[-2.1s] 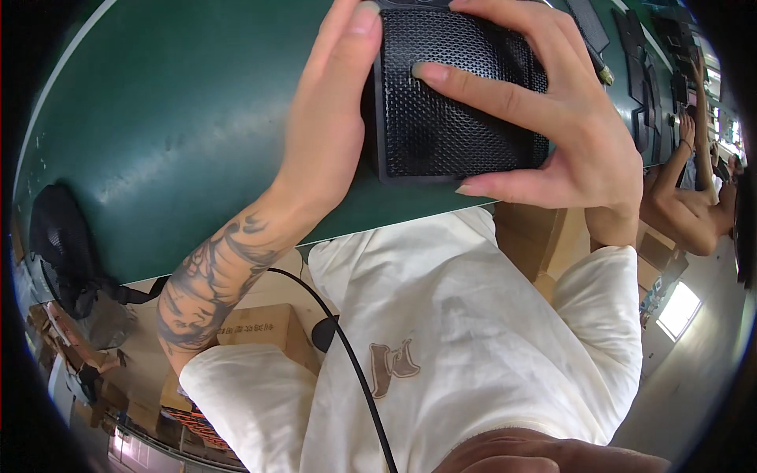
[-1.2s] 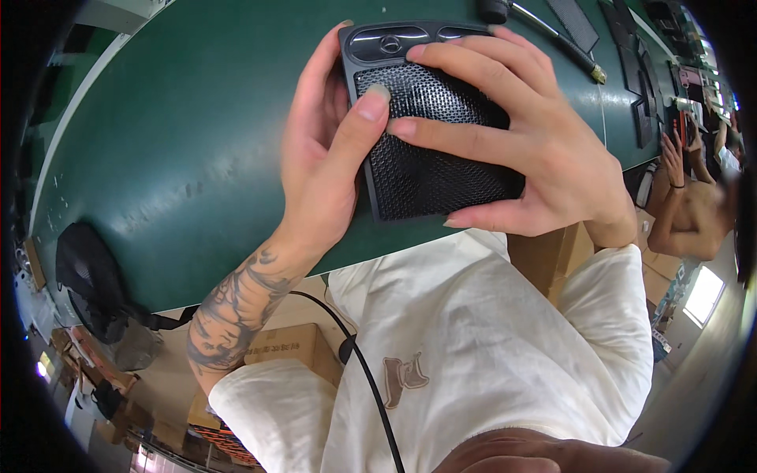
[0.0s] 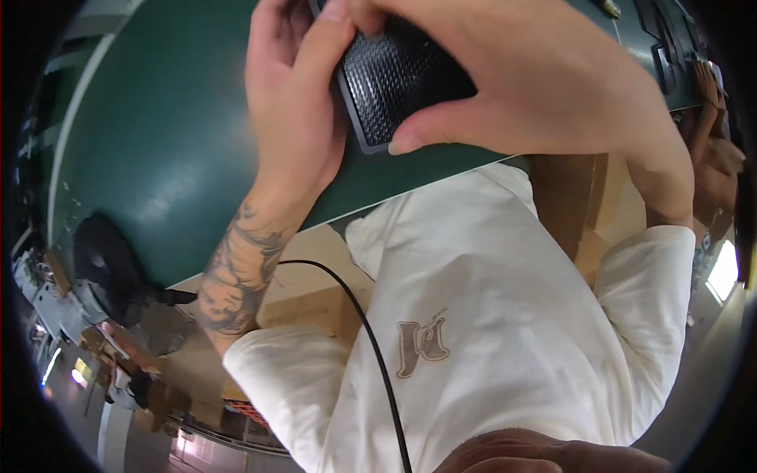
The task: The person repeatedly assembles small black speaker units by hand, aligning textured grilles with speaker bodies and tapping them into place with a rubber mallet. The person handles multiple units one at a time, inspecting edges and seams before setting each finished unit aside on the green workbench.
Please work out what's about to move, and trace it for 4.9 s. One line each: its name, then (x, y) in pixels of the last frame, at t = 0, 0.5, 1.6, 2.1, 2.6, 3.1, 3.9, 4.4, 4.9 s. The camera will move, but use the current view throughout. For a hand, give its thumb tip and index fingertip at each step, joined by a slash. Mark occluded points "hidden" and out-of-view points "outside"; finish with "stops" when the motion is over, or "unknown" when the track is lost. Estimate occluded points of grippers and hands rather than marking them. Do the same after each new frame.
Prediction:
black speaker with textured grille: (402, 59) (360, 23) outside outside outside outside outside outside outside
yellow and black rubber mallet: (607, 6) (607, 6) (607, 6) (607, 6) (607, 6) (607, 6) (607, 6) outside outside
left hand: (329, 12)/outside (298, 30)/(241, 0) (381, 1)/outside outside outside (377, 19)/outside outside (353, 18)/outside (352, 18)/outside
right hand: (423, 140)/(362, 17) (453, 57)/outside outside (488, 5)/outside outside (450, 7)/outside outside outside outside

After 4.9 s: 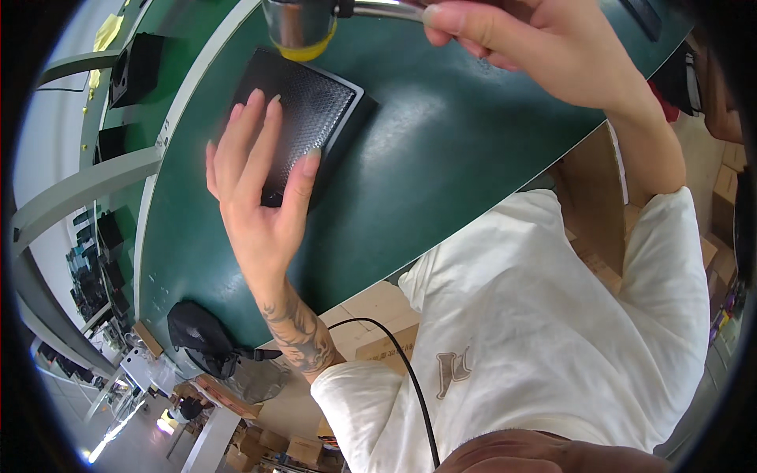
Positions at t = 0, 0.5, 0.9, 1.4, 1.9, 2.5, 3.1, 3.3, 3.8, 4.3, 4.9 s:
black speaker with textured grille: (298, 128) (294, 132) (290, 126) (288, 143) (311, 149) (328, 127) (321, 115) (328, 119) (330, 126) (327, 143) (327, 126)
yellow and black rubber mallet: (390, 9) (383, 44) (398, 155) (467, 64) (467, 10) (467, 10) hidden hidden hidden hidden hidden
left hand: (313, 156)/(278, 104) (290, 151)/(274, 107) (277, 145)/(274, 103) (315, 166)/(277, 114) (235, 80)/(255, 74) (247, 200)/(247, 134) (285, 176)/(224, 117) (285, 179)/(223, 118) (279, 165)/(221, 103) (278, 168)/(219, 109) (272, 177)/(224, 103)
right hand: (440, 27)/(382, 8) (447, 59)/(392, 32) (447, 130)/(407, 143) (515, 53)/(473, 54) (394, 218)/(378, 118) (437, 112)/(327, 118) (358, 153)/(340, 25) (364, 153)/(350, 22) (359, 157)/(353, 21) (360, 156)/(359, 11) (362, 120)/outside

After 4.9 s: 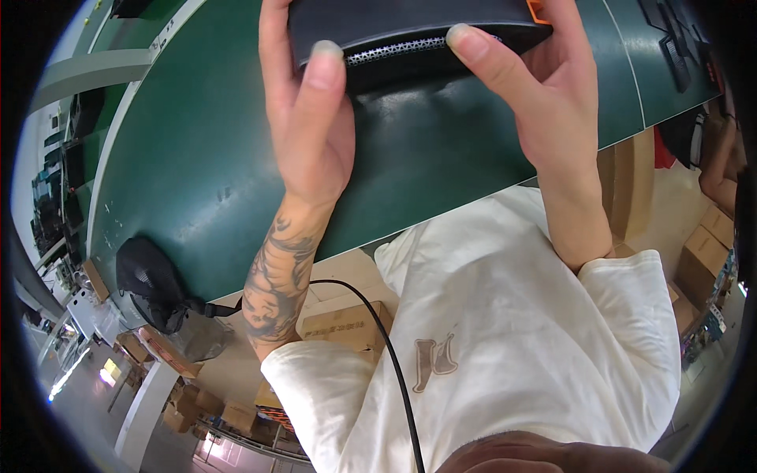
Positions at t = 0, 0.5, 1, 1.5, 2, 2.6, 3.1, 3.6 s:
black speaker with textured grille: (408, 30) (408, 57) (405, 38) (395, 56) (397, 36) (402, 27) (404, 16) (398, 19)
left hand: (326, 59)/outside (387, 5)/outside (313, 54)/outside (292, 45)/outside (306, 39)/outside (326, 41)/outside (374, 59)/outside (416, 79)/outside
right hand: (458, 36)/outside (453, 57)/outside (431, 24)/outside (451, 61)/outside (441, 36)/outside (448, 41)/outside (455, 40)/outside (453, 36)/outside

